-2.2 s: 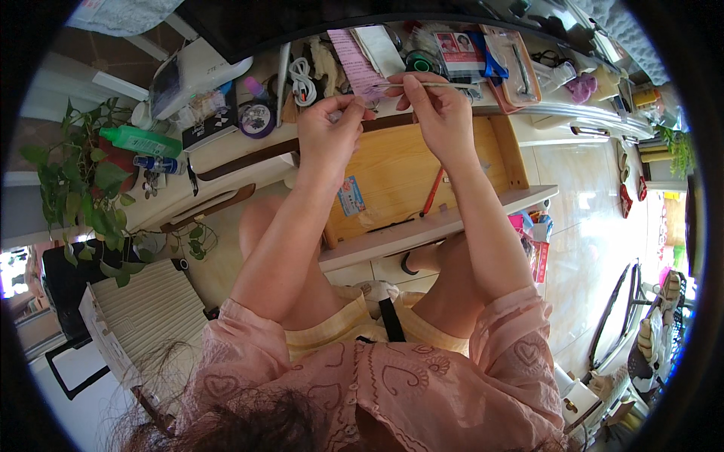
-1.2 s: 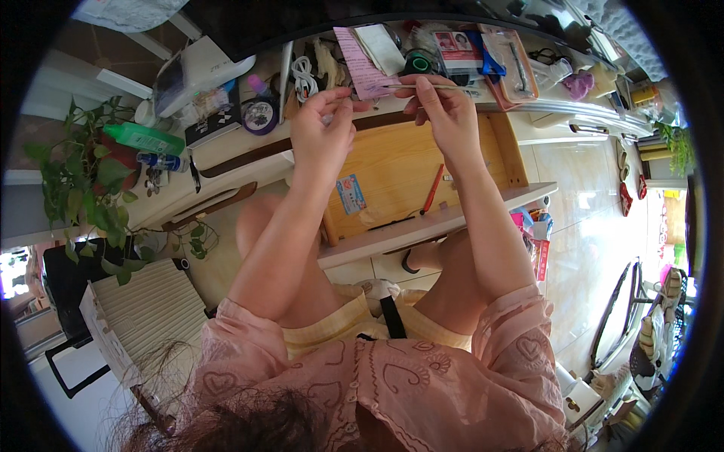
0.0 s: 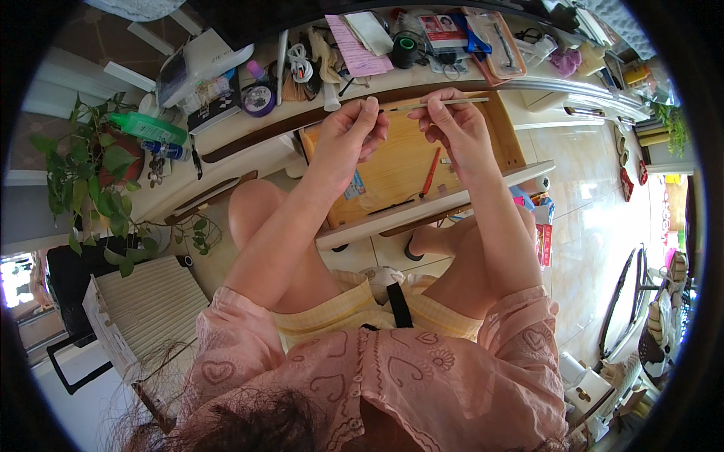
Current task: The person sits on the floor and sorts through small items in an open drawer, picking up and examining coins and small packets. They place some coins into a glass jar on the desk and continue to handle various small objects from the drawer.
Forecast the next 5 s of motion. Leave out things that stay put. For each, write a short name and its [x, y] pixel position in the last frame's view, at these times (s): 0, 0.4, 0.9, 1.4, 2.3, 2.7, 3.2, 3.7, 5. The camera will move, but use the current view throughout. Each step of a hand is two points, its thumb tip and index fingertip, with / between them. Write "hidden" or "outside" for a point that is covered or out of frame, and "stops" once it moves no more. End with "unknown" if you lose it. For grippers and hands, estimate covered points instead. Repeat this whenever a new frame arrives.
thin pale stick: [434, 104] [435, 104] [436, 104] [435, 106] [392, 82] [335, 64] [326, 70] hidden hidden
strip of blue and white adhesive bandages: hidden hidden hidden hidden [471, 151] [471, 151] [471, 151] hidden [430, 150]
left hand: [373, 102]/[384, 125] [374, 102]/[383, 126] [379, 103]/[384, 125] [381, 105]/[386, 129] [376, 129]/[384, 141] [342, 108]/[356, 113] [330, 89]/[345, 94] [353, 96]/[365, 132] [404, 151]/[399, 159]

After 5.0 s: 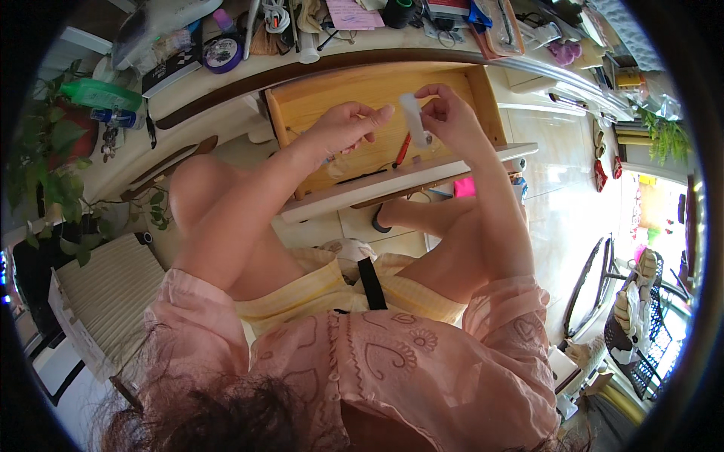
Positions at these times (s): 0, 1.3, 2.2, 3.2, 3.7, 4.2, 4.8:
strip of blue and white adhesive bandages: [413, 120] [384, 108] [385, 114] [393, 118] [391, 109] [393, 118] [387, 98]
left hand: [384, 118]/[377, 127] [372, 120]/[372, 119] [371, 104]/[370, 108] [370, 104]/[372, 106] [374, 107]/[377, 113] [385, 113]/[386, 106] [368, 103]/[363, 117]
right hand: [416, 117]/[416, 100] [410, 115]/[410, 100] [405, 115]/[400, 111] [416, 111]/[407, 107] [423, 111]/[409, 103] [419, 106]/[406, 112] [413, 96]/[413, 99]

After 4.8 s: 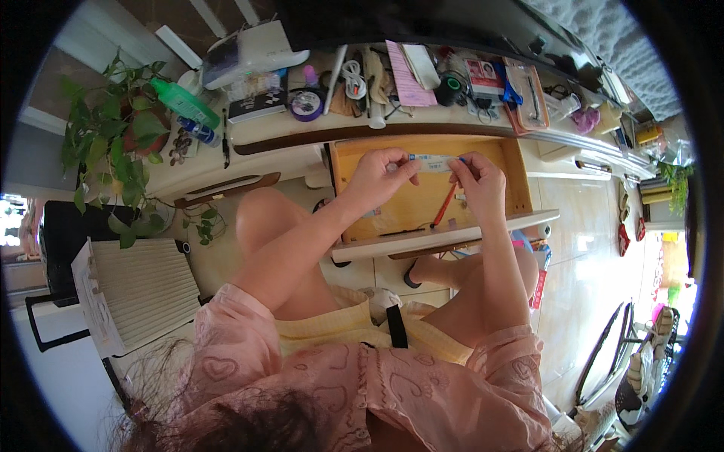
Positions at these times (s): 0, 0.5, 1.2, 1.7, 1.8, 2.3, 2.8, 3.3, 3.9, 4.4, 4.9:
strip of blue and white adhesive bandages: [433, 164] [389, 105] [363, 66] stops
crumpled clear plastic wrapper: [391, 167] [386, 145] [378, 116] [413, 173] [409, 180] [388, 175] [392, 174] [371, 158] [373, 157] [376, 159] [383, 160]
small clear plastic scrap: hidden hidden hidden [463, 195] [463, 195] [463, 195] [453, 207] [434, 190] hidden hidden hidden
left hand: [419, 166]/[412, 177] [383, 137]/[393, 140] [372, 86]/[394, 88] [424, 141]/[430, 163] [424, 155]/[427, 173] [394, 178]/[404, 169] [396, 174]/[407, 164] [377, 159]/[385, 151] [378, 160]/[386, 155] [382, 161]/[391, 155] [389, 164]/[397, 159]
right hand: [454, 163]/[454, 166] [438, 124]/[428, 117] [444, 160]/[433, 157] [487, 163]/[484, 160] [492, 175]/[489, 174] [476, 209]/[476, 202] [470, 215]/[469, 215] [449, 198]/[452, 198] [396, 219]/[387, 214] [409, 217]/[411, 216] [422, 228]/[422, 227]

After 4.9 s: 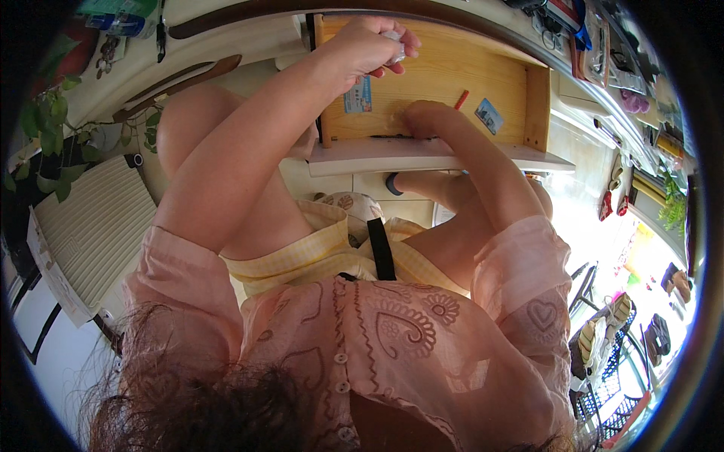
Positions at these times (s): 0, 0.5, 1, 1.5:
thin black stick: [396, 137] [448, 67] [524, 81] [597, 30]
left hand: [402, 52]/[414, 49] [392, 47]/[408, 44] [403, 59]/[418, 56] [458, 0]/[460, 22]
right hand: [418, 132]/[418, 130] [470, 93]/[462, 88] [527, 105]/[509, 91] [584, 44]/[561, 27]

